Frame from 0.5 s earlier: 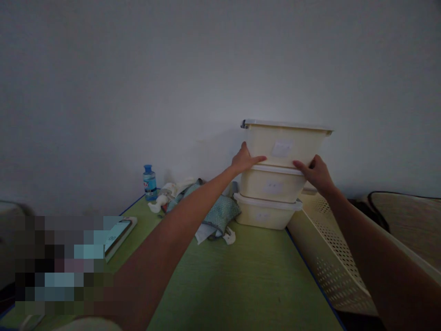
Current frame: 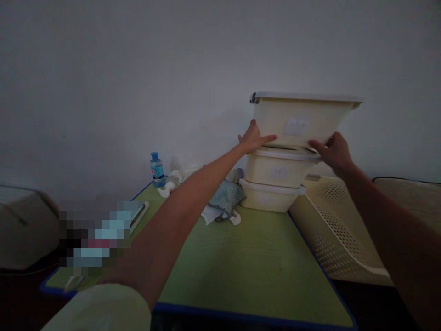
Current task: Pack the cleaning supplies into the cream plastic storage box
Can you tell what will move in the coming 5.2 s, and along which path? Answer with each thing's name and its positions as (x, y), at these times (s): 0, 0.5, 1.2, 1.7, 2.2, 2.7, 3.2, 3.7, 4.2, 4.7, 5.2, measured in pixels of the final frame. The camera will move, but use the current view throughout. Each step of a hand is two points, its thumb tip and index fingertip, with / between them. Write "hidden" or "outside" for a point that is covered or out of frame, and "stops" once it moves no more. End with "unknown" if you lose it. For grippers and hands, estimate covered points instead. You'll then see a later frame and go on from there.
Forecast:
cream plastic storage box: (299, 124) (309, 114) (273, 233) (266, 259) (274, 278) (276, 279) (267, 257) (264, 255) stops
white box lid with grey handle: (305, 97) (322, 75) (278, 192) (271, 222) (279, 236) (283, 236) (271, 221) stops
right hand: (308, 141)/(317, 136) (316, 141)/(343, 123) (288, 249)/(304, 224) (279, 272)/(289, 259) (286, 288)/(296, 266) (292, 294)/(298, 272) (282, 275)/(287, 256) (316, 215)/(302, 209) (309, 226)/(302, 206) (320, 225)/(303, 210) (311, 227)/(305, 211)

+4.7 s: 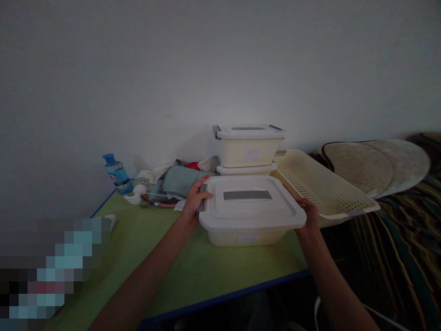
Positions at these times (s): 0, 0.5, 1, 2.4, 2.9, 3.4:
cream plastic storage box: (249, 234) (249, 234) (249, 235) (248, 218) stops
white box lid with grey handle: (249, 199) (249, 199) (248, 199) (254, 164) (254, 136) (250, 128)
left hand: (212, 194)/(210, 176) (211, 195)/(211, 179) (202, 192)/(204, 183) (191, 160)/(203, 150) unknown
right hand: (294, 192)/(278, 182) (287, 196)/(280, 183) (290, 194)/(282, 188) (308, 188)/(315, 173) (301, 142)/(302, 138) (287, 127)/(287, 129)

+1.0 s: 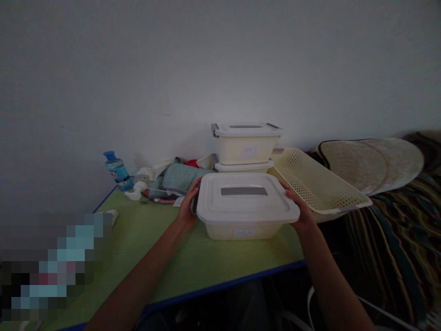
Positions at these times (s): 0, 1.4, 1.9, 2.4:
cream plastic storage box: (245, 228) (244, 213) stops
white box lid with grey handle: (245, 194) (249, 160) (250, 133) (247, 126)
left hand: (200, 187)/(202, 179) (189, 156)/(200, 146) unknown
right hand: (284, 189)/(277, 183) (300, 182)/(307, 168) (295, 138)/(296, 135) (282, 125)/(283, 126)

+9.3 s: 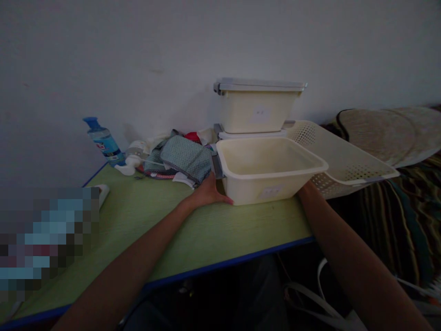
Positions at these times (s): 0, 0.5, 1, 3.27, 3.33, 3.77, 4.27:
grey-green textured cleaning cloth: (187, 156) (187, 156) (187, 156) hidden (142, 157) (172, 184) (176, 181)

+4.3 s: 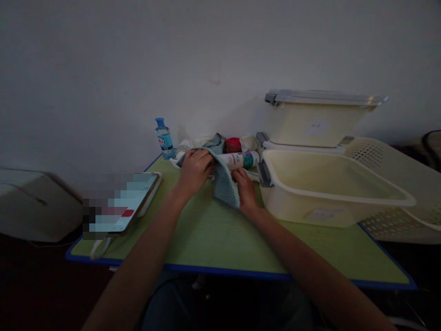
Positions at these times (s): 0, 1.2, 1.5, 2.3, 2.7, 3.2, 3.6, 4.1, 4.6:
grey-green textured cleaning cloth: (223, 182) (195, 186) (186, 187) (203, 209) stops

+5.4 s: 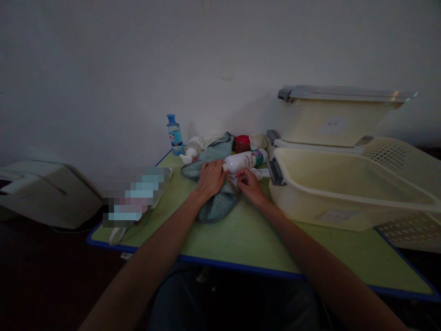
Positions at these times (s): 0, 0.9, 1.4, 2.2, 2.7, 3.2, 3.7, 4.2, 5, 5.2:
white cleaner bottle with teal label: (245, 161) (227, 158) (233, 170) (232, 182) (228, 176) (226, 163) (238, 168) (237, 181) (227, 167) (227, 166)
left hand: (225, 170)/(225, 166) (210, 151)/(208, 146) (240, 176)/(231, 163) (219, 154)/(223, 155) unknown
right hand: (238, 183)/(237, 177) (237, 183)/(237, 178) (239, 174)/(245, 172) (232, 186)/(234, 160) (244, 169)/(235, 169) (240, 174)/(241, 165) (261, 159)/(249, 162) (249, 160)/(239, 166) (227, 184)/(233, 165) (226, 190)/(235, 166)

